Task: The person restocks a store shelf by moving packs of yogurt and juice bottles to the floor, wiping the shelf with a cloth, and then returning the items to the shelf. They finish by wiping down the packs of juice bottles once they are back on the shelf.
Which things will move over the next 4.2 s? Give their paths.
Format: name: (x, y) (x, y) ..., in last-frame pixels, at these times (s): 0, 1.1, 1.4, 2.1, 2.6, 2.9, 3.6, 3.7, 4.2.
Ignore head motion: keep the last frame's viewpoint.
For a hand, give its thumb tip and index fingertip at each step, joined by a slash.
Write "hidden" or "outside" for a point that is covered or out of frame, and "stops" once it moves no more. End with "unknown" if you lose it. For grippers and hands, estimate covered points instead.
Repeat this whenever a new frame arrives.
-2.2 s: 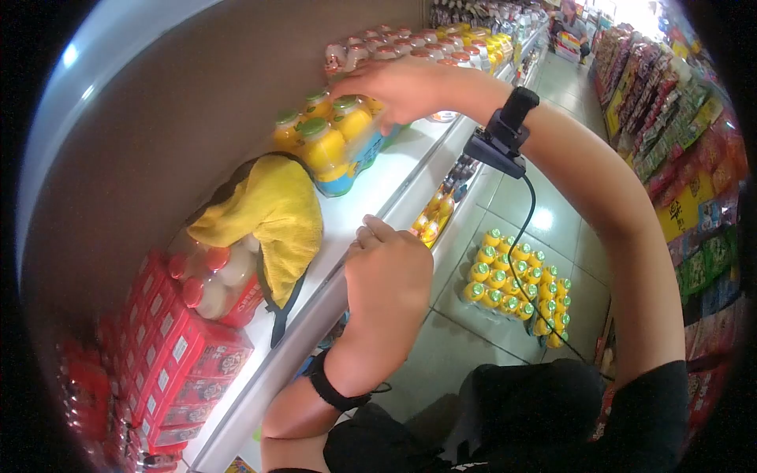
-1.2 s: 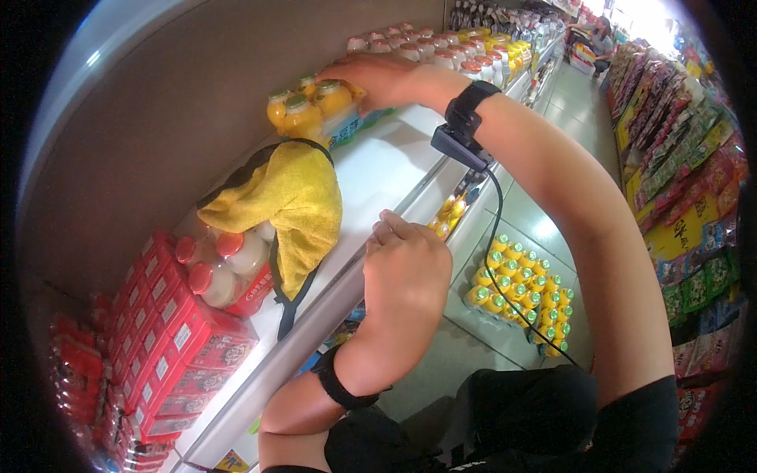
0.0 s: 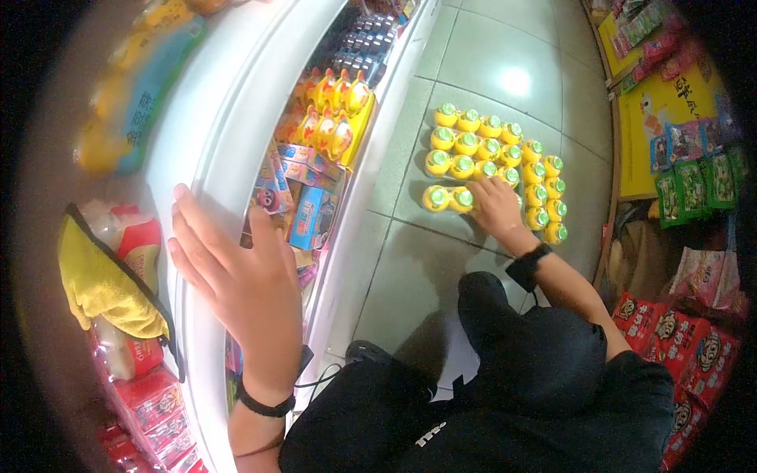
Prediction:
yellow juice bottle four-pack: (471, 199) (394, 263) (348, 215) (127, 59) (159, 84) (160, 82) (154, 75) stops
yellow juice bottle four-pack: (471, 168) (471, 168) (471, 168) (471, 168) (471, 168) (471, 168) (472, 170) (471, 170) (431, 111)
left hand: (260, 223)/(249, 213) (358, 281)/(348, 198) (358, 267)/(294, 182) (287, 251)/(238, 201) (269, 266)/(238, 228) (275, 265)/(245, 223) (309, 277)/(312, 246) (314, 282)/(317, 250) (206, 280)/(144, 249)
right hand: (473, 205)/(470, 181) (406, 246)/(359, 251) (463, 202)/(440, 99) unknown

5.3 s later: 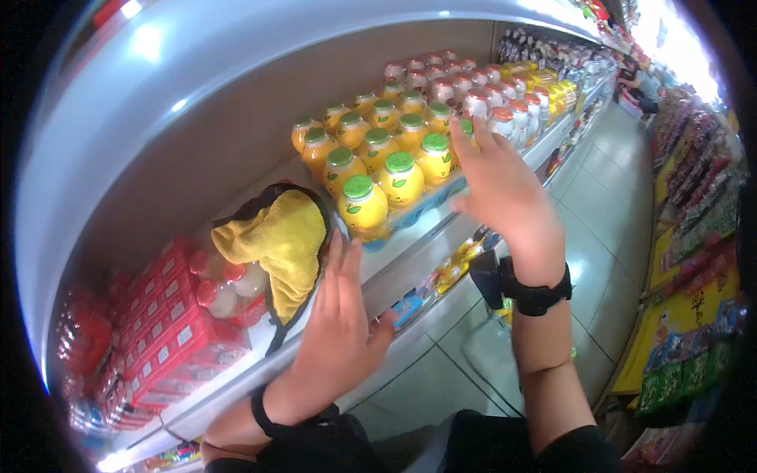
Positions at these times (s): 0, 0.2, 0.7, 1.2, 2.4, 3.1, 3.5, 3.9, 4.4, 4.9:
yellow juice bottle four-pack: (416, 183) (423, 179) (424, 175) (417, 167) (395, 157) stops
yellow juice bottle four-pack: (521, 318) (521, 318) (521, 318) (521, 318) (521, 318) (517, 321) (523, 319) (487, 350) (453, 277) (432, 189)
left hand: (379, 313)/(355, 240) (387, 295)/(343, 224) (396, 289)/(354, 226) (397, 248)/(357, 211) (403, 306)/(406, 252) (388, 292)/(404, 252) (423, 309)/(429, 263) (487, 350)/(474, 312) (480, 301)/(458, 258) (408, 236)/(358, 182)
right hand: (460, 188)/(459, 114) (461, 175)/(477, 138) (457, 176)/(476, 166) (446, 169)/(459, 154) (544, 237)/(547, 237) (512, 322)/(518, 302) (527, 330)/(524, 326) (494, 373)/(486, 397) (525, 327)/(507, 286) (491, 151)/(495, 121)

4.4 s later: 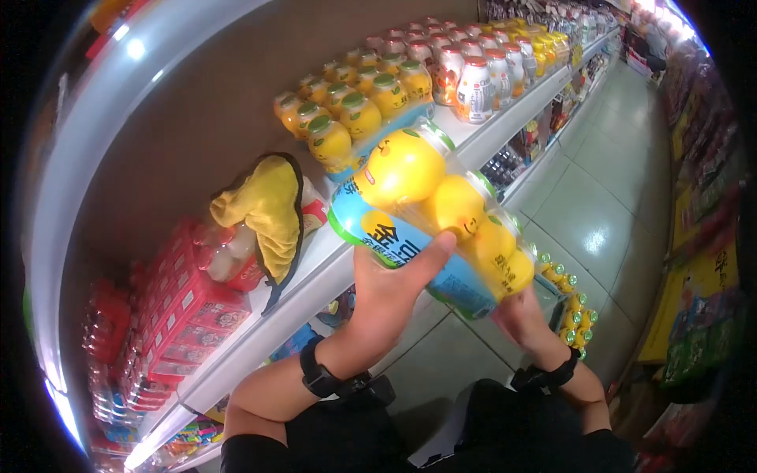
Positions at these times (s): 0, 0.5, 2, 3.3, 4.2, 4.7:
yellow juice bottle four-pack: (432, 222) (404, 137) (387, 130) stops
yellow juice bottle four-pack: (556, 272) (556, 272) (556, 272) (556, 272) (531, 214) (386, 154)
left hand: (450, 239)/(428, 198) (382, 185)/(325, 138) (377, 218)/(375, 173) (372, 237)/(378, 213) (362, 224)/(354, 187) (346, 216)/(312, 169)
right hand: (521, 277)/(504, 236) (461, 96)/(465, 68) (415, 151)/(449, 98) (587, 217)/(589, 199) (547, 220)/(555, 190) (435, 155)/(381, 103)

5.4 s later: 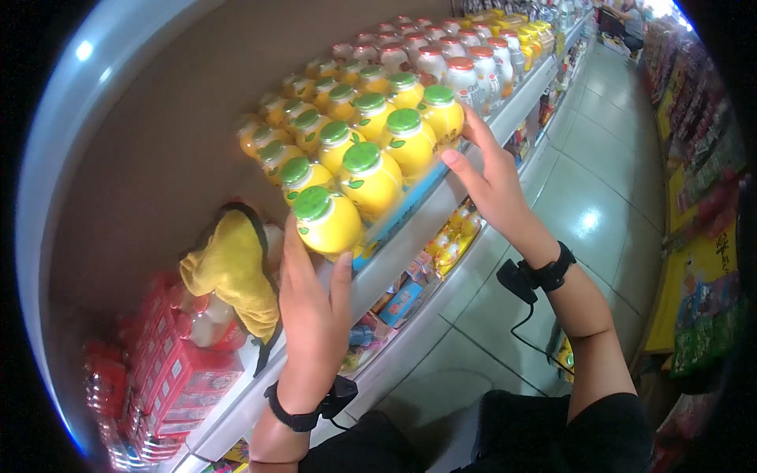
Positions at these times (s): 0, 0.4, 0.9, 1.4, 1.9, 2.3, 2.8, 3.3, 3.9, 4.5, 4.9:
yellow juice bottle four-pack: (384, 171) (361, 117) hidden hidden hidden hidden hidden (265, 77) stops
yellow juice bottle four-pack: (569, 336) (569, 336) (569, 336) (569, 336) (569, 336) (569, 336) (569, 336) (569, 336) (573, 332) (565, 327) (509, 350)
left hand: (340, 258)/(296, 212) (284, 236)/(210, 169) (179, 124)/(170, 105) (177, 100)/(177, 91) (175, 98)/(178, 89) (177, 94)/(179, 85) (195, 114)/(205, 98) (515, 367)/(518, 342) (486, 349)/(494, 340) (476, 341)/(485, 331) (512, 317)/(489, 285)
right hand: (446, 150)/(459, 100) (451, 85)/(469, 35) (304, 9)/outside (301, 41)/(308, 26) (299, 51)/(302, 39) (306, 56)/(306, 46) (350, 31)/(337, 24) (569, 314)/(580, 279) (576, 324)/(603, 314) (555, 332)/(585, 301) (516, 375)/(509, 314)

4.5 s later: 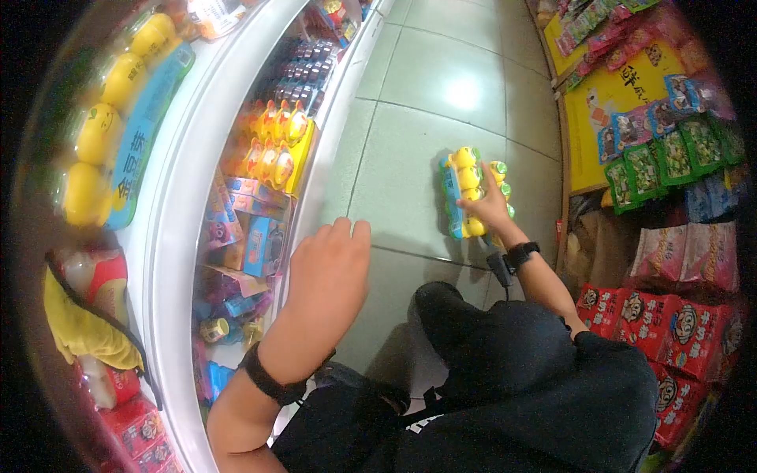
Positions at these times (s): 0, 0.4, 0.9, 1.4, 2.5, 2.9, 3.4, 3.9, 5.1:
yellow juice bottle four-pack: (464, 193) (370, 257) (372, 308) (126, 71) (61, 102) hidden hidden hidden hidden
yellow juice bottle four-pack: (502, 195) (502, 195) (502, 195) (502, 195) (502, 195) (495, 205) (360, 229) hidden (61, 92)
left hand: (347, 254)/(352, 237) (374, 206)/(334, 182) (347, 297)/(321, 248) unknown
right hand: (457, 202)/(479, 159) (419, 273)/(373, 205) (410, 267)/(343, 229) (398, 190)/(422, 106) (418, 159)/(415, 127) (484, 202)/(497, 161) (407, 234)/(360, 214) (424, 149)/(447, 134) (356, 209)/(338, 201)

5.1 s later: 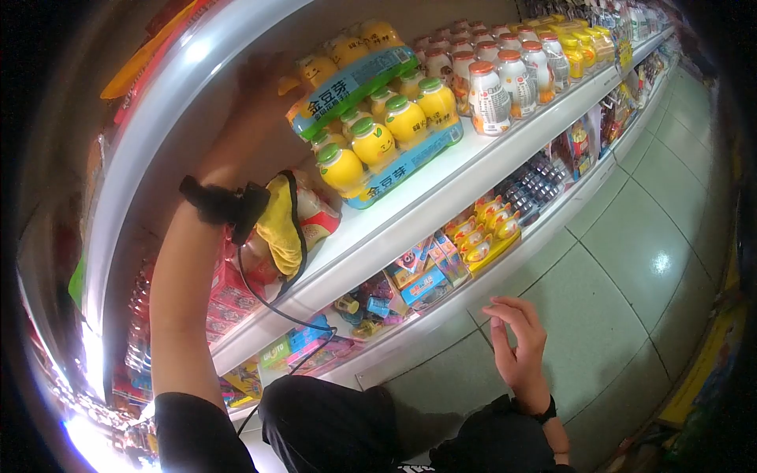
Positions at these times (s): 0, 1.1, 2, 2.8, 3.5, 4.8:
yellow cloth with dark trim: (282, 225) (282, 225) (291, 225) (438, 296) (367, 216) (442, 163)
left hand: (301, 92)/(300, 54) (339, 181)/(372, 136) (280, 236)/(274, 197) (397, 357)/(416, 333) (382, 363)/(395, 338) (363, 277)/(363, 223)
right hand: (496, 319)/(490, 306) (500, 319)/(494, 306) (503, 313)/(498, 301) (442, 321)/(445, 270) (365, 253)/(367, 211) (425, 189)/(438, 162)

